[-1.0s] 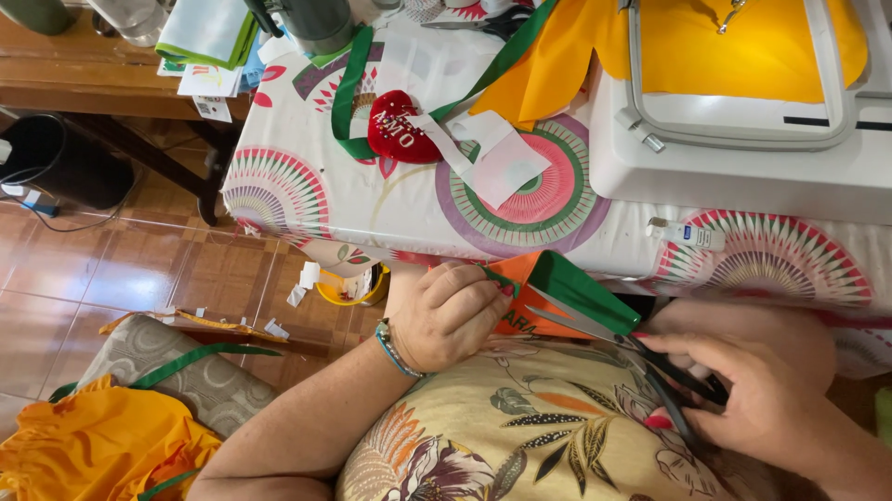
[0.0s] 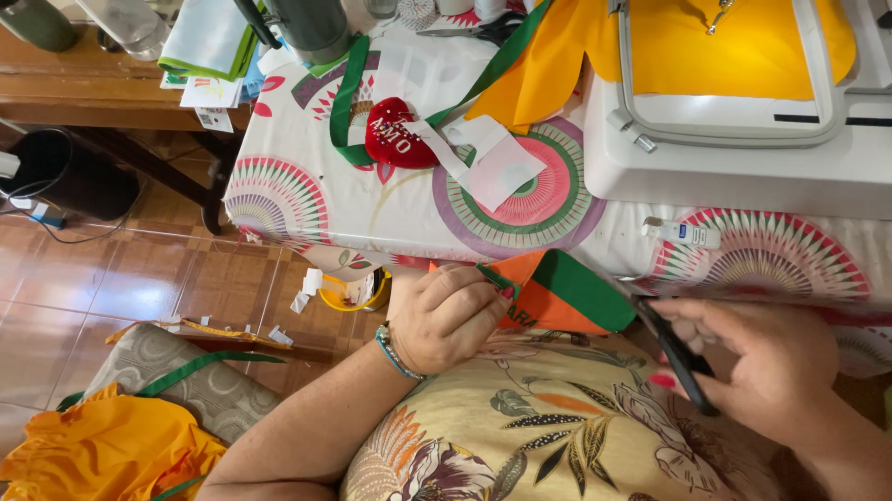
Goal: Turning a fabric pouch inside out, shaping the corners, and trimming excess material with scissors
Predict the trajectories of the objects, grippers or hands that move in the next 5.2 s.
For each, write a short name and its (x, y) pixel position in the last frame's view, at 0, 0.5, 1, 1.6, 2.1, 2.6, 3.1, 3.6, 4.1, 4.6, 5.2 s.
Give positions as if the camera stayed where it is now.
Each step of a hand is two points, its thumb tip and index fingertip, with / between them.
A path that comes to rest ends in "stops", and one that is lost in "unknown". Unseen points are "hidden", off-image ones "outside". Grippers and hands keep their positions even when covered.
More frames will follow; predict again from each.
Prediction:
orange and green fabric pouch: (552, 294) (518, 289) (500, 289) (444, 266) (455, 267) (463, 268) (463, 267) (473, 276) (475, 276) (475, 274) (463, 281)
large black-handled scissors: (658, 331) (546, 249) (546, 307) (615, 277) (594, 297) (586, 306) (589, 307) (575, 308) (572, 309) (578, 304) (751, 268)
left hand: (504, 297)/(500, 302) (503, 318)/(491, 326) (511, 294)/(529, 328) (499, 278)/(507, 284) (515, 283)/(518, 300) (515, 290)/(515, 309) (518, 291)/(486, 318) (528, 305)/(552, 296) (528, 306)/(549, 299) (526, 303)/(534, 303) (506, 305)/(473, 332)
right hand: (645, 376)/(652, 298) (575, 267)/(570, 223) (586, 301)/(571, 266) (620, 333)/(626, 256) (632, 345)/(613, 287) (631, 352)/(600, 302) (628, 354)/(608, 302) (607, 355)/(592, 303) (605, 353)/(587, 303) (598, 355)/(599, 300) (696, 309)/(750, 265)

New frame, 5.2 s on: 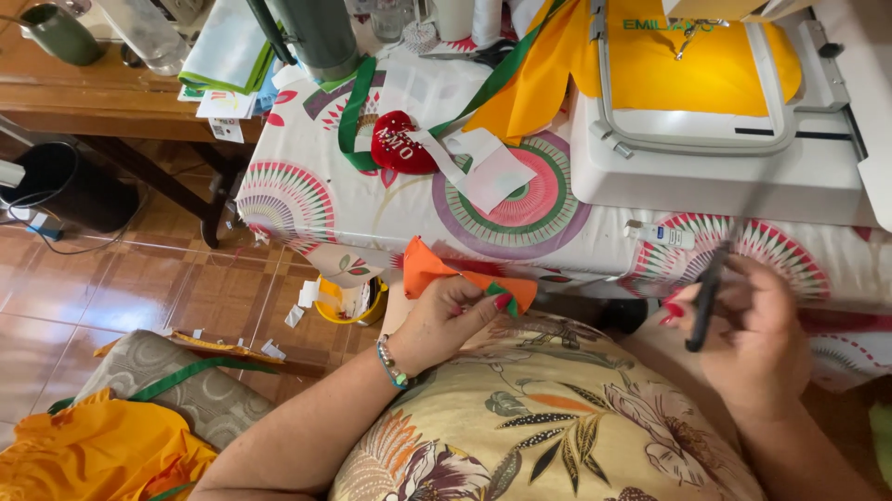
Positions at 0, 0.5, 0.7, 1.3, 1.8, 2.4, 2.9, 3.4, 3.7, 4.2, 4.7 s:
orange and green fabric pouch: (463, 277) (428, 272) (428, 274) (461, 262) (438, 260) (437, 200) (438, 200) (435, 205) (437, 211) (437, 217) (441, 179)
large black-handled scissors: (721, 260) (532, 206) (521, 210) stops
left hand: (503, 299)/(471, 325) (467, 281)/(467, 300) (459, 270)/(467, 289) (392, 197)/(413, 181) (324, 151)/(346, 131) (345, 149)/(307, 102) (393, 259)/(400, 283) (371, 248)/(381, 265) (360, 227)/(366, 249) (352, 228)/(353, 251) (339, 179)/(347, 194)
right hand: (677, 305)/(722, 261) (558, 250)/(575, 236) (499, 284)/(478, 245) (523, 251)/(519, 194) (525, 230)/(523, 211) (507, 175)/(504, 134) (512, 259)/(511, 218) (515, 261)/(512, 221) (510, 233)/(513, 210) (496, 174)/(509, 158) (530, 121)/(540, 130)

